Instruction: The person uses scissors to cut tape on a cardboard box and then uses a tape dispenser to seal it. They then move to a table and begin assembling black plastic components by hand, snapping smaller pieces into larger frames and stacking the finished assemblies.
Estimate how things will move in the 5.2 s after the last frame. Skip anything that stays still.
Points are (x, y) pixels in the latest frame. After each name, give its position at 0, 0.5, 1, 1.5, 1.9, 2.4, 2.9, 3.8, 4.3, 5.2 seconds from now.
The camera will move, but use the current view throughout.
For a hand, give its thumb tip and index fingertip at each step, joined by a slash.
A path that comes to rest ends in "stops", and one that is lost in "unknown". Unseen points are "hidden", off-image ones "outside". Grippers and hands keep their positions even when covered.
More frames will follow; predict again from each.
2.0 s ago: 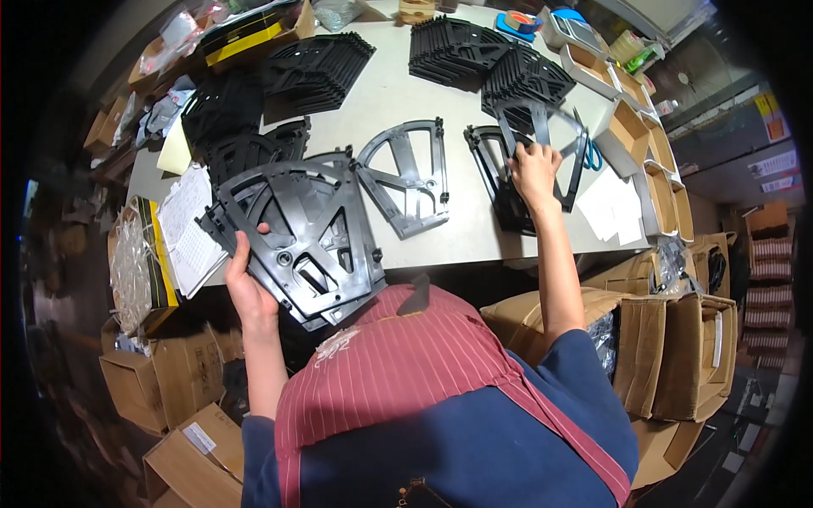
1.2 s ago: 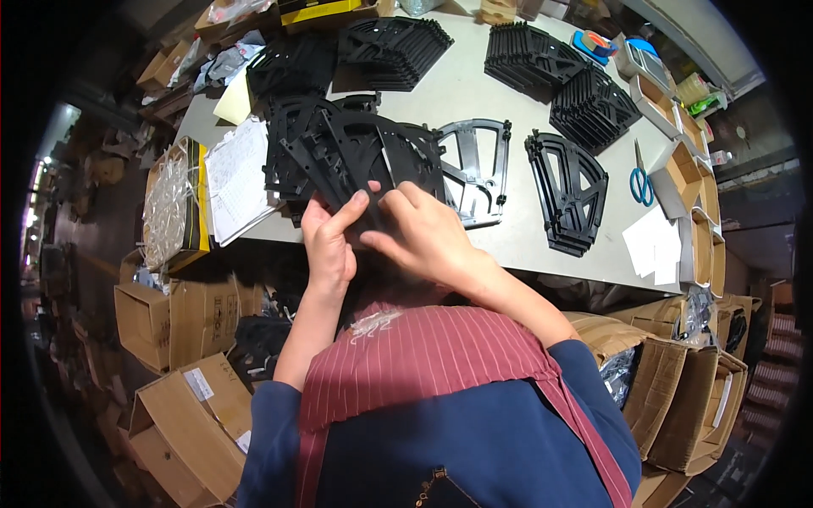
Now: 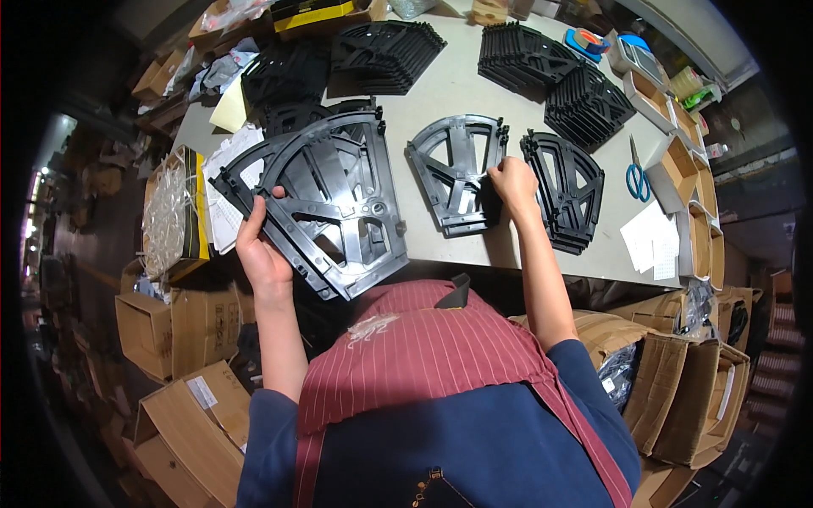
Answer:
bunch of black plastic frames: (320, 203) (332, 203) (282, 193) (338, 186) (359, 186) (404, 169) (434, 165) (376, 197) hidden hidden
large bunch of black plastic frames: (305, 118) (305, 118) (305, 118) (305, 118) (305, 118) (305, 118) (305, 118) (305, 118) (305, 118) (314, 156)
black fan-shaped plastic frame: hidden (360, 209) (459, 168) (491, 164) (491, 164) (491, 164) (491, 164) (491, 164) (491, 164) hidden
black fan-shaped plastic frame: hidden hidden hidden (379, 190) (523, 126) (574, 190) (574, 190) hidden hidden hidden
black fan-shaped plastic frame: hidden hidden hidden hidden hidden hidden hidden hidden (400, 143) (459, 158)
left hand: (258, 197)/(265, 184) (293, 196)/(298, 180) (228, 209)/(233, 196) (298, 188)/(308, 176) (330, 182)/(334, 168) (384, 191)/(399, 182) (406, 185)/(424, 182) (362, 166)/(375, 163) (385, 147)/(381, 126) (292, 188)/(273, 181)
right hand: (495, 169)/(503, 171) (414, 184)/(431, 197) (495, 156)/(505, 161) (423, 174)/(438, 178) (516, 136)/(527, 117) (413, 215)/(410, 178) (429, 224)/(434, 186) (552, 176)/(556, 164) (440, 172)/(442, 161) (481, 178)/(480, 160)

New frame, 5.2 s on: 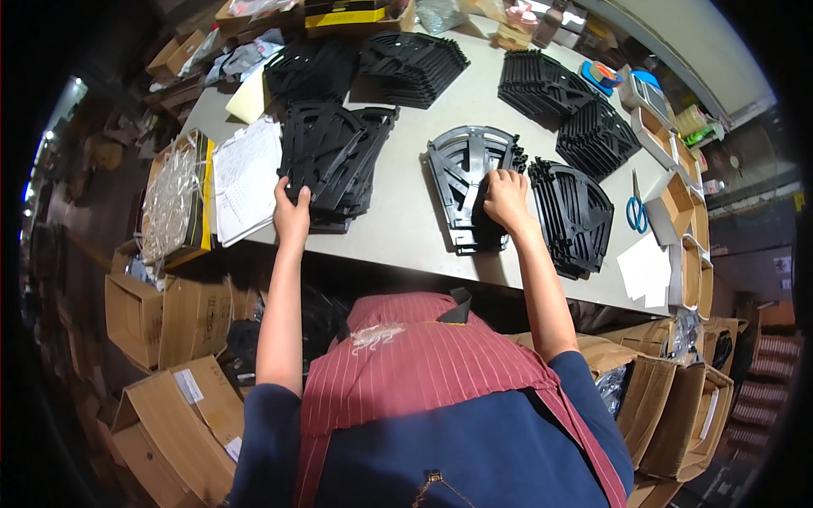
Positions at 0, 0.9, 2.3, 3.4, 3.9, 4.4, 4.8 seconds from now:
large bunch of black plastic frames: (330, 159) (324, 164) (329, 182) (393, 193) (403, 195) (363, 196) (318, 210)
black fan-shaped plastic frame: hidden hidden hidden hidden (415, 189) (398, 133) (455, 137)
left hand: (305, 189)/(285, 179) (321, 205)/(300, 199) (274, 221)/(312, 201) (320, 180)/(358, 172) (354, 181)/(395, 174) (305, 203)/(345, 183) (259, 231)/(287, 209)
right hand: (491, 199)/(491, 181) (361, 165)/(384, 164) (322, 260)/(330, 209) (567, 229)/(575, 215) (442, 187)/(466, 160) (427, 180)/(435, 158) (510, 137)/(503, 144)

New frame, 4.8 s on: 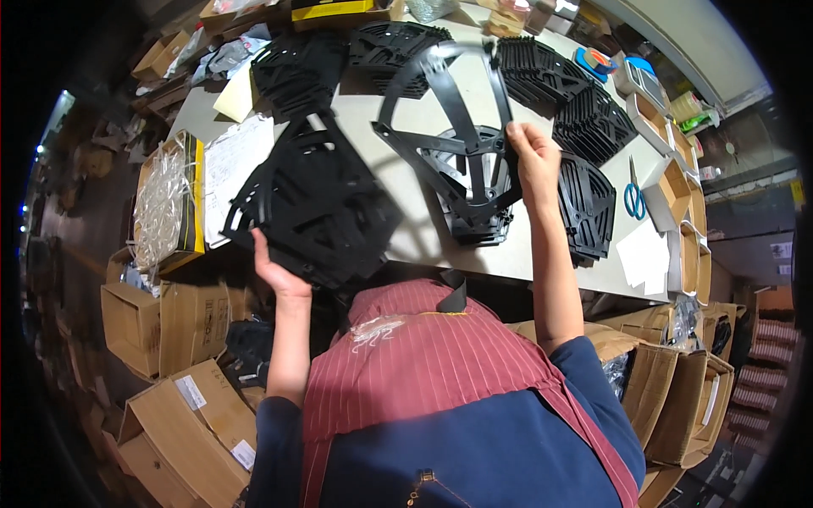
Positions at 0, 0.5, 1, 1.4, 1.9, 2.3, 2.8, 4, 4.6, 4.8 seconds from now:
large bunch of black plastic frames: (315, 206) (292, 204) (333, 204) (336, 204) (337, 218) (310, 210) (340, 215) (392, 198) (355, 212) (321, 216)
black fan-shaped plastic frame: (455, 127) (470, 170) (470, 172) (472, 169) (473, 153) hidden hidden hidden hidden hidden
black fan-shaped plastic frame: hidden hidden hidden hidden (379, 198) (465, 168) (480, 166) stops
black fan-shaped plastic frame: hidden hidden hidden hidden hidden hidden (369, 203) (583, 199) (589, 201) hidden
black fan-shaped plastic frame: hidden hidden hidden hidden hidden hidden hidden hidden (473, 160) (589, 168)
left hand: (254, 230)/(282, 206) (237, 233)/(264, 208) (267, 224)/(290, 204) (272, 225)/(297, 203) (288, 230)/(310, 208) (261, 238)/(279, 213) (301, 223)/(326, 207) (346, 193)/(371, 180) (315, 218)/(331, 209) (280, 231)/(293, 217)
right hand: (511, 127)/(504, 134) (508, 176)/(514, 172) (512, 182)/(517, 178) (509, 181)/(521, 174) (434, 181)/(442, 179) (501, 177)/(506, 180) (420, 191)/(434, 193) (559, 194)/(565, 177) (537, 156)/(532, 154) (624, 174)/(620, 172)

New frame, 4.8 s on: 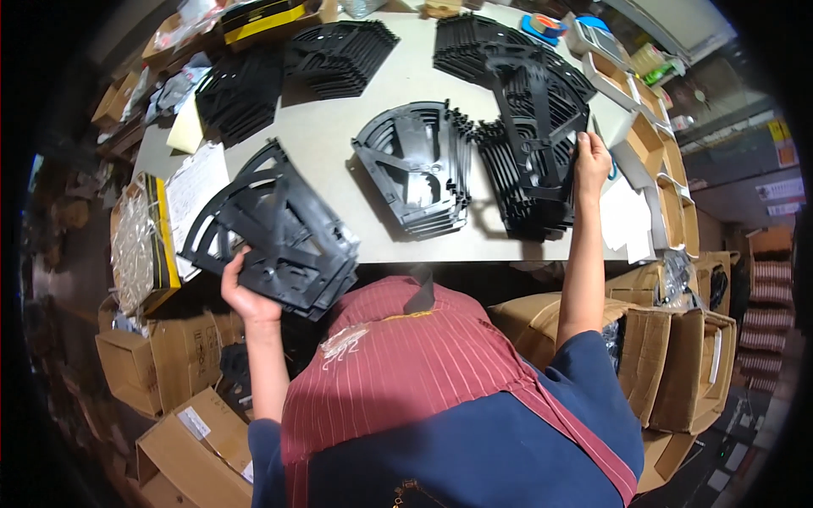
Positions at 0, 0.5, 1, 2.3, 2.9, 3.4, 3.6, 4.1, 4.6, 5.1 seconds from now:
large bunch of black plastic frames: (273, 235) (289, 205) (321, 202) (240, 226) (263, 232) (294, 220) (273, 207) (205, 246) (263, 251) (286, 231)
black fan-shaped plastic frame: (544, 133) (539, 163) (503, 154) stops
black fan-shaped plastic frame: hidden hidden hidden (380, 142) (364, 150) hidden hidden hidden hidden hidden
black fan-shaped plastic frame: hidden hidden hidden hidden (274, 216) (367, 174) (389, 154) (360, 162) (361, 150) (361, 150)
black fan-shaped plastic frame: hidden hidden hidden hidden hidden hidden hidden (207, 223) (298, 206) (550, 115)
left hand: (237, 257)/(247, 242) (250, 222)/(261, 213) (270, 213)/(296, 189) (191, 248)/(214, 217) (227, 251)/(239, 215) (262, 223)/(263, 197) (247, 212)/(244, 197) (177, 274)/(174, 257) (249, 236)/(252, 208) (262, 228)/(267, 200)
right hand: (581, 134)/(578, 133) (574, 171)/(579, 176) (519, 158)/(533, 139) (439, 129)/(434, 124) (377, 160)/(377, 149) (428, 148)/(416, 152) (447, 133)/(435, 128) (405, 141)/(408, 132) (361, 181)/(355, 182) (551, 135)/(556, 121)

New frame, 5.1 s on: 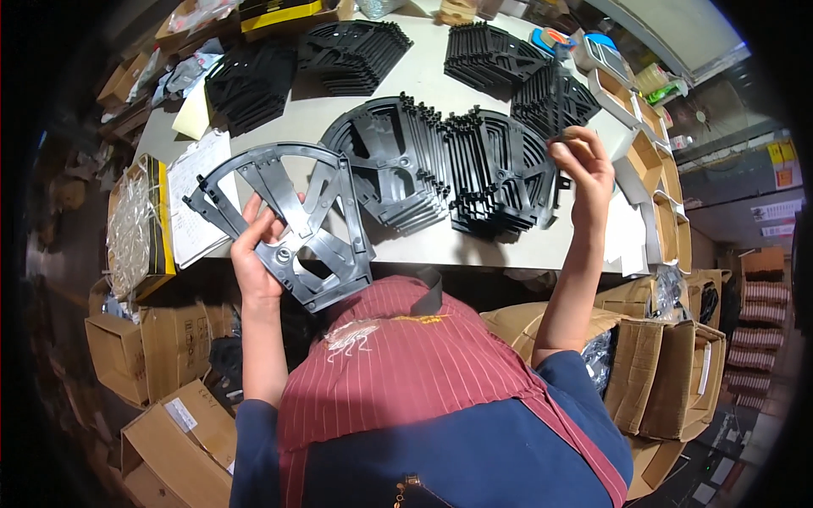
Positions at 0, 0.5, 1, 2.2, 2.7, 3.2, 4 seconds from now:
large bunch of black plastic frames: (292, 222) (316, 220) (308, 207) hidden hidden hidden hidden
black fan-shaped plastic frame: (559, 127) (519, 156) (530, 154) hidden hidden hidden hidden
black fan-shaped plastic frame: hidden hidden (413, 168) hidden (524, 158) (524, 158) (540, 165)
black fan-shaped plastic frame: hidden hidden hidden (474, 141) (395, 170) (362, 158) (369, 155)
left hand: (269, 216)/(275, 190) (285, 194)/(306, 182) (283, 187)/(312, 183) (305, 178)/(336, 170) (333, 173)/(350, 184) (328, 158)/(335, 170) (373, 178)/(367, 175)
right hand: (559, 146)/(564, 133) (478, 169)/(493, 151) (482, 151)/(477, 140) (551, 154)/(525, 143) (414, 234)/(402, 224) (459, 221)/(455, 212) (479, 217)/(482, 180)

